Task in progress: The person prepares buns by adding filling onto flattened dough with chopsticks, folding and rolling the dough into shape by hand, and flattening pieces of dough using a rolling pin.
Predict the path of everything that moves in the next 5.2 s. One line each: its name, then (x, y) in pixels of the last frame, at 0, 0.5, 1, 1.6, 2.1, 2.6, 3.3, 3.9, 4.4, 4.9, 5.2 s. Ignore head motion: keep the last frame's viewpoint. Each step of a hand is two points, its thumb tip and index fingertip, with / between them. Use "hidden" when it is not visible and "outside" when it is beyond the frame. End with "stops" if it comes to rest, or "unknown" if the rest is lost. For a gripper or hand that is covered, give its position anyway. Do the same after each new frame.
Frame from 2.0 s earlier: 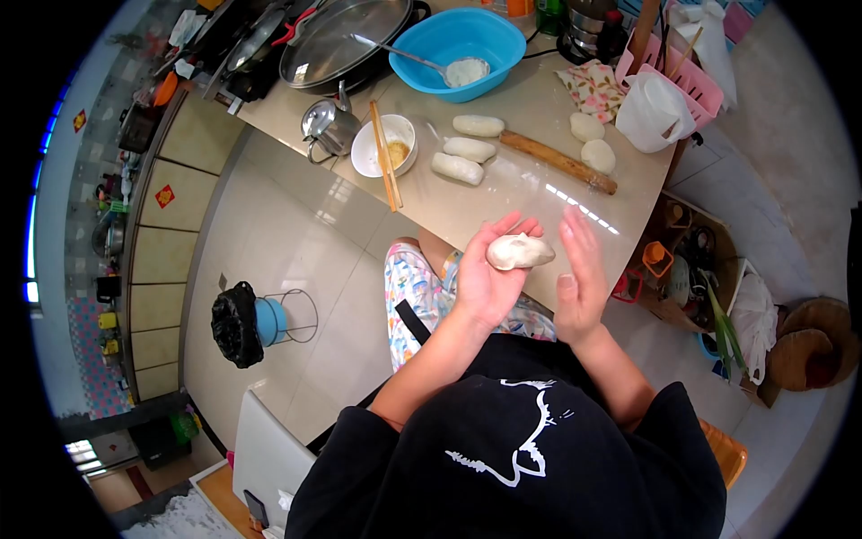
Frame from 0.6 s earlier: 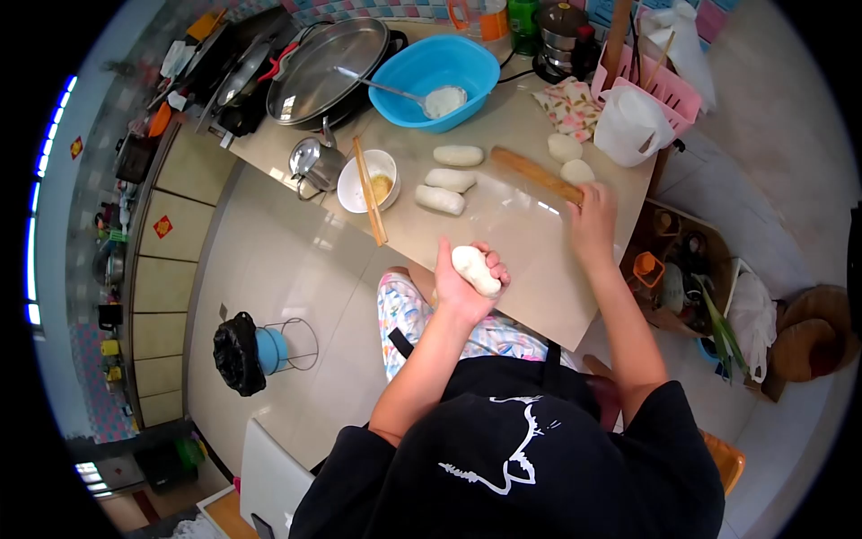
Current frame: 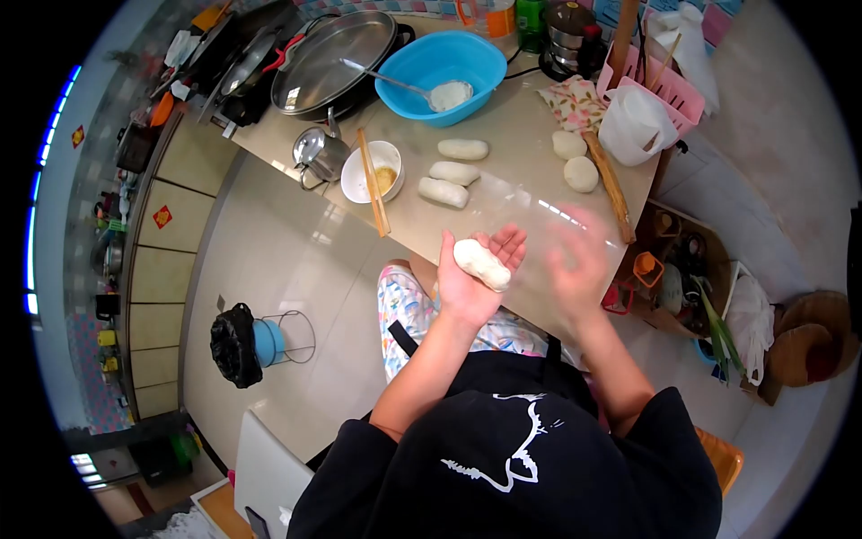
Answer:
white dough roll: (481, 264) (469, 270) (495, 256) (588, 203) (507, 171) (509, 234) (507, 241) (518, 230) (524, 263) (520, 255) (517, 254)
left hand: (445, 230)/(484, 245) (432, 249)/(480, 237) (445, 246)/(490, 231) (479, 223)/(498, 216) (451, 231)/(456, 223) (443, 243)/(449, 235) (435, 244)/(444, 234) (534, 222)/(521, 184) (529, 276)/(522, 229) (521, 263)/(518, 242) (497, 242)/(528, 243)
right hand: (546, 248)/(553, 225) (478, 269)/(479, 258) (531, 225)/(518, 201) (574, 209)/(589, 184) (495, 159)/(492, 151) (477, 292)/(493, 240) (485, 295)/(487, 258) (580, 241)/(572, 228) (529, 267)/(534, 233) (569, 235)/(546, 225) (567, 230)/(526, 228)

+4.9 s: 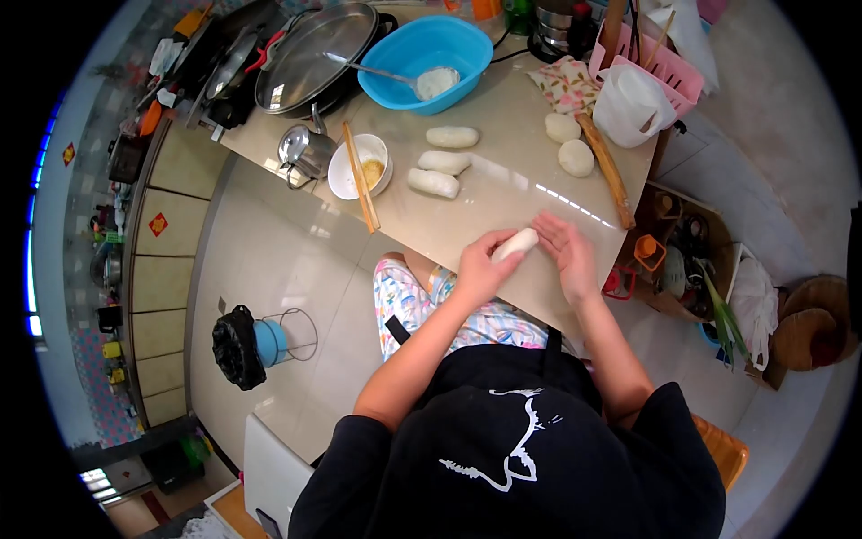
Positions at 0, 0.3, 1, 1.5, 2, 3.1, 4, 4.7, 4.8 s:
white dough roll: (515, 245) (510, 245) (486, 237) (477, 239) (470, 240) (478, 246) (489, 240) (418, 212) (421, 210)
left hand: (517, 254)/(513, 231) (489, 233)/(522, 232) (472, 237)/(497, 220) (467, 234)/(492, 221) (459, 242)/(481, 227) (458, 253)/(497, 227) (420, 258)/(438, 248) (451, 228)/(429, 200) (454, 228)/(436, 200)
right hand: (565, 223)/(541, 213) (563, 218)/(520, 217) (490, 235)/(489, 211) (490, 253)/(492, 233) (491, 253)/(495, 245) (485, 238)/(488, 227) (480, 252)/(487, 222) (453, 170)/(453, 152) (455, 168)/(454, 152)

